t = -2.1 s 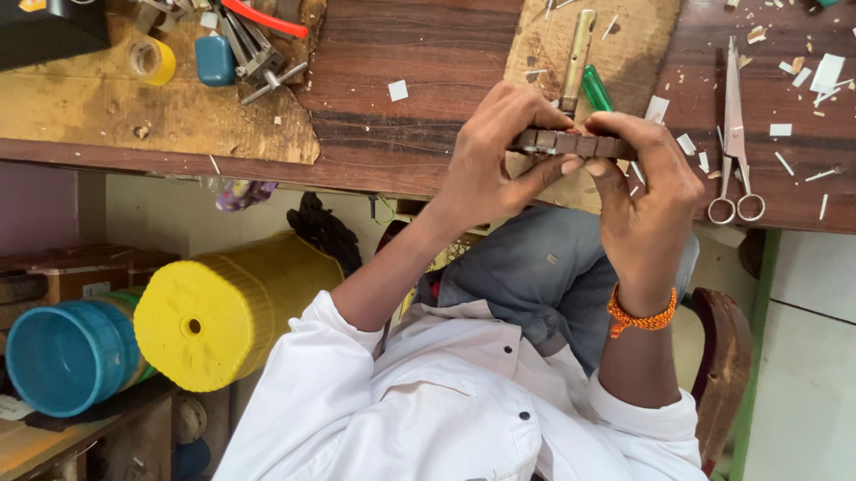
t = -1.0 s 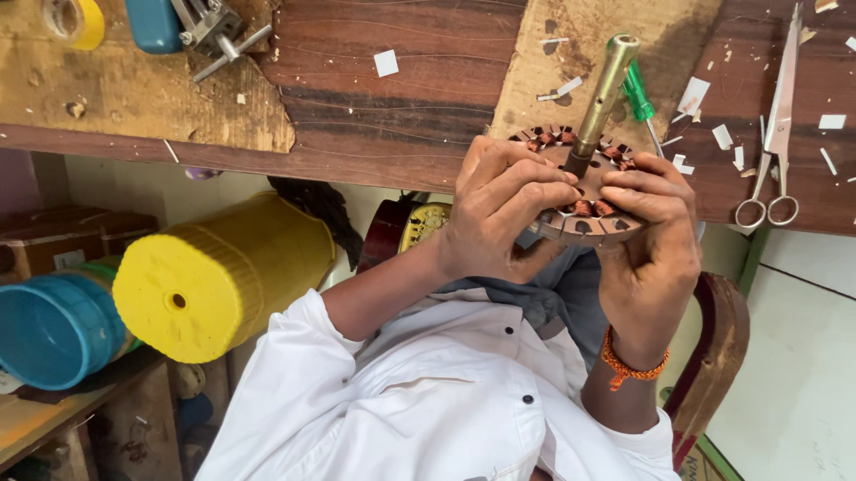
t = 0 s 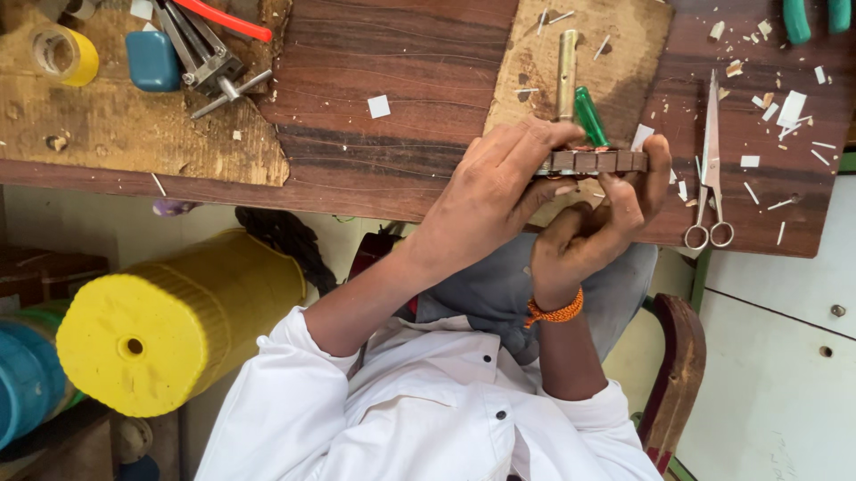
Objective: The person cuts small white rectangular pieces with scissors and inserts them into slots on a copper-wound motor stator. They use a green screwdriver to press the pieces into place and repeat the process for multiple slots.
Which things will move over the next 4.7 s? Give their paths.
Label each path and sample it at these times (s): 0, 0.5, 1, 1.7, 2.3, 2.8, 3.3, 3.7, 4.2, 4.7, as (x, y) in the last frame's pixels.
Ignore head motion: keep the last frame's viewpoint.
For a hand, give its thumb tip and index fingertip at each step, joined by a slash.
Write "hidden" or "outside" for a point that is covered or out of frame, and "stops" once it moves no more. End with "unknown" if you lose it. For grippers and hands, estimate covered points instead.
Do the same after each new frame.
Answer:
copper-wound motor stator: (588, 162) (576, 159) (556, 168) (572, 169) (573, 174) (594, 168) (588, 160) stops
green screwdriver: (594, 127) (594, 127) (584, 123) (729, 221) (688, 216) (712, 251) (660, 266) (630, 255) (667, 229) (671, 247)
left hand: (560, 188)/(576, 128) (556, 186)/(565, 139) (533, 188)/(545, 139) (562, 192)/(567, 139) (579, 192)/(572, 146) (601, 180)/(592, 143) (586, 173)/(602, 125) (588, 171)/(600, 122) (590, 173)/(607, 125) (591, 169)/(607, 117)
right hand: (589, 211)/(606, 175) (595, 189)/(615, 181) (609, 143)/(579, 84) (721, 209)/(855, 187) (645, 197)/(748, 174) (688, 230)/(758, 222) (643, 257)/(698, 266) (599, 244)/(639, 259) (662, 234)/(680, 225) (654, 240)/(678, 229)

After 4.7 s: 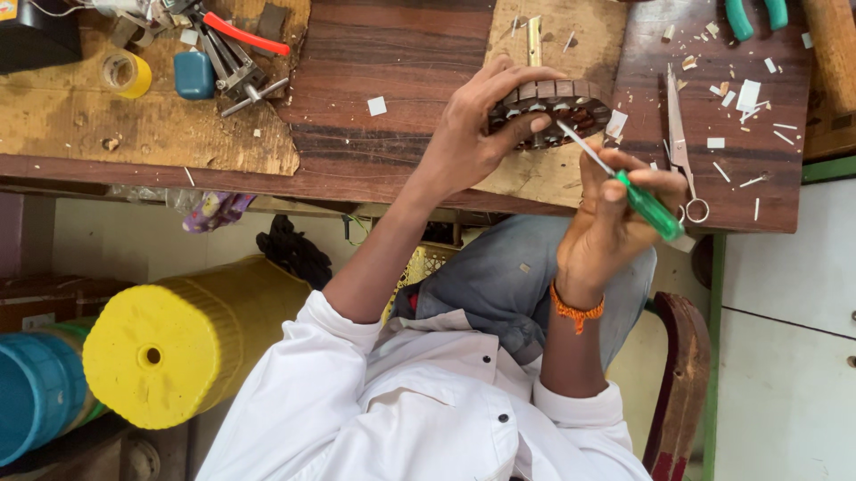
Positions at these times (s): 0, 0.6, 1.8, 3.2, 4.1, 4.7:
copper-wound motor stator: (550, 111) (537, 160) (542, 158) (519, 111) (536, 119) (529, 123)
green screwdriver: (625, 183) (692, 222) (662, 228) (684, 139) (671, 120) (634, 173)
left hand: (551, 124)/(557, 74) (537, 184)/(528, 139) (549, 199)/(547, 160) (532, 131)/(528, 82) (546, 142)/(540, 95) (533, 144)/(528, 97)
right hand: (612, 183)/(637, 176) (670, 217)/(740, 208) (632, 226)/(702, 210) (694, 140)/(694, 126) (619, 94)/(647, 104) (624, 160)/(642, 147)

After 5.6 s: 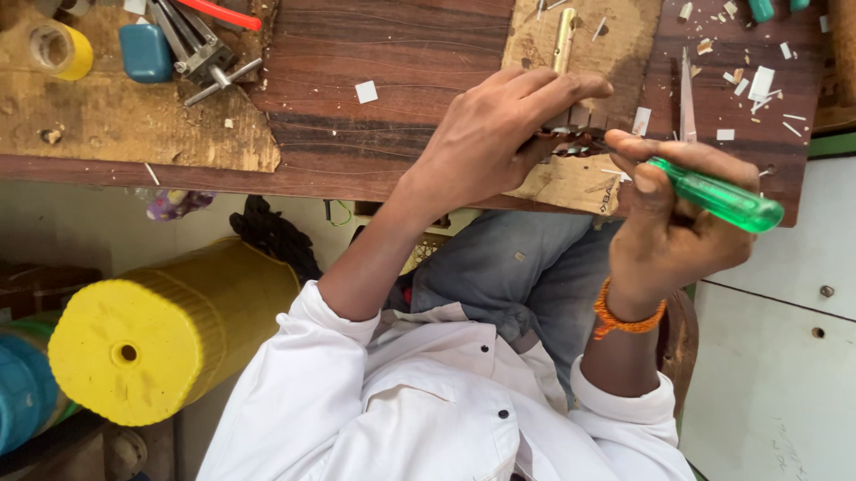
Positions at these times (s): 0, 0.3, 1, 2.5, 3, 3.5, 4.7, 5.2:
copper-wound motor stator: (562, 126) (571, 112) (516, 74) (509, 33) (448, 23) (469, 29) stops
green screwdriver: (675, 179) (641, 187) (447, 120) stops
white rectangular paper piece: (761, 84) (761, 84) (761, 84) (758, 95) (760, 182) (759, 233) (643, 157) (584, 134)
left hand: (553, 140)/(603, 77) (554, 127)/(572, 68) (537, 81)/(513, 52) (527, 47)/(514, 1) (480, 40)/outside (438, 8)/outside (629, 166)/(612, 168) (582, 131)/(586, 128)
right hand: (652, 165)/(679, 145) (602, 157)/(629, 144) (688, 101)/(690, 89) (740, 99)/(773, 85) (742, 201)/(757, 178) (757, 221)/(765, 226) (658, 156)/(657, 160) (721, 136)/(732, 121)

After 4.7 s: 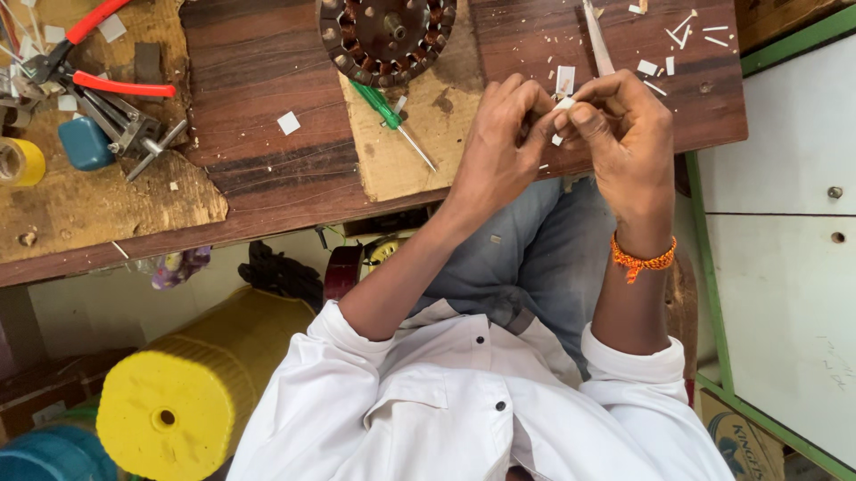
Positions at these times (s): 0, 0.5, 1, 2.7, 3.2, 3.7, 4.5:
steel scissors: (601, 53) (601, 53) (618, 113) hidden (760, 260) (739, 223) (713, 224)
white rectangular paper piece: (564, 104) (502, 98) (488, 109) hidden hidden hidden hidden
white rectangular paper piece: (566, 79) (566, 79) (566, 79) (566, 79) (566, 79) (566, 79) (485, 99)
left hand: (558, 117)/(542, 123) (498, 96)/(505, 91) (490, 109)/(491, 99) unknown
right hand: (577, 99)/(581, 103) (631, 62)/(645, 44) (624, 177)/(655, 136) unknown

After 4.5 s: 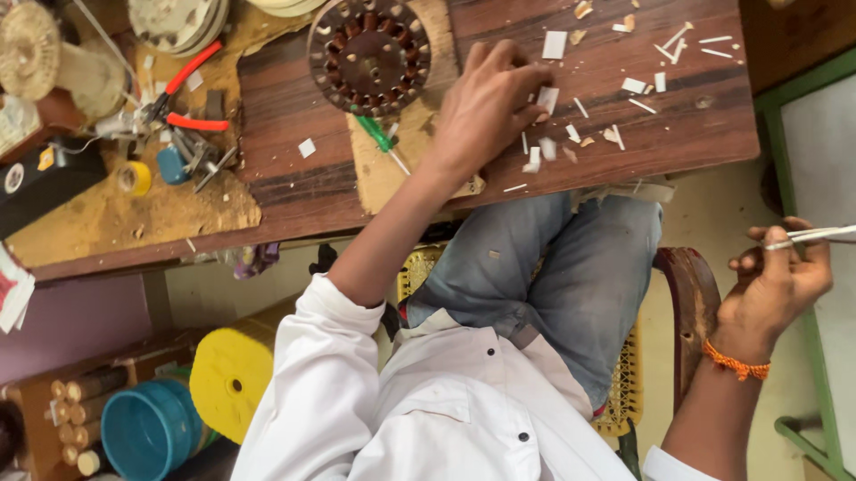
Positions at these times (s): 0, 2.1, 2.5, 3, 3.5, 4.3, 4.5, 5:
steel scissors: (819, 235) hidden (843, 286) (703, 206) (696, 130) outside stops
left hand: (539, 115)/(543, 79) (183, 312)/(190, 317) (514, 231)/(520, 215) unknown
right hand: (772, 227)/(786, 221) (810, 213)/(836, 197) outside (716, 213)/(725, 193) unknown

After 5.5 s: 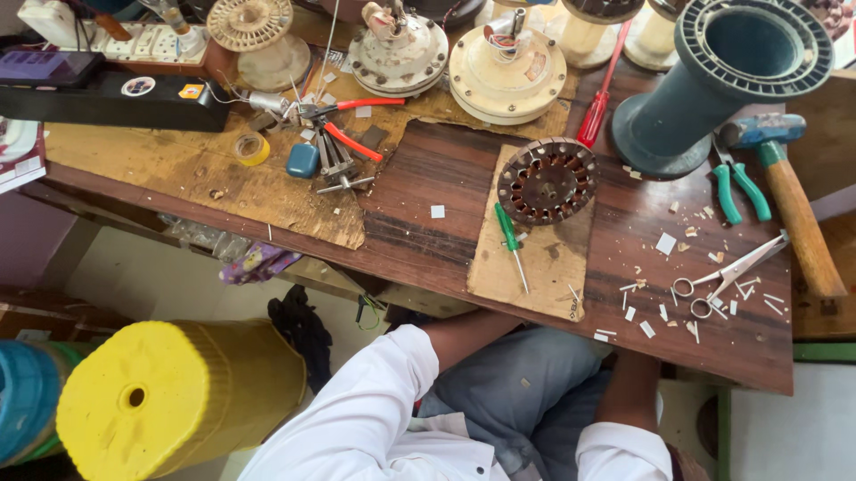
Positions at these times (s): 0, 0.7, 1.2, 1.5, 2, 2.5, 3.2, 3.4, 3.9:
thin curved white wire: hidden hidden hidden hidden hidden (662, 297) (635, 336) (635, 336) (625, 318)
right hand: (654, 271)/(648, 270) (670, 264)/(660, 272) (649, 272)/(636, 285) (657, 290)/(642, 305) (778, 409)/(756, 434) (714, 260)/(701, 250) (661, 298)/(658, 288) (678, 334)/(675, 321) (621, 322)/(634, 292)

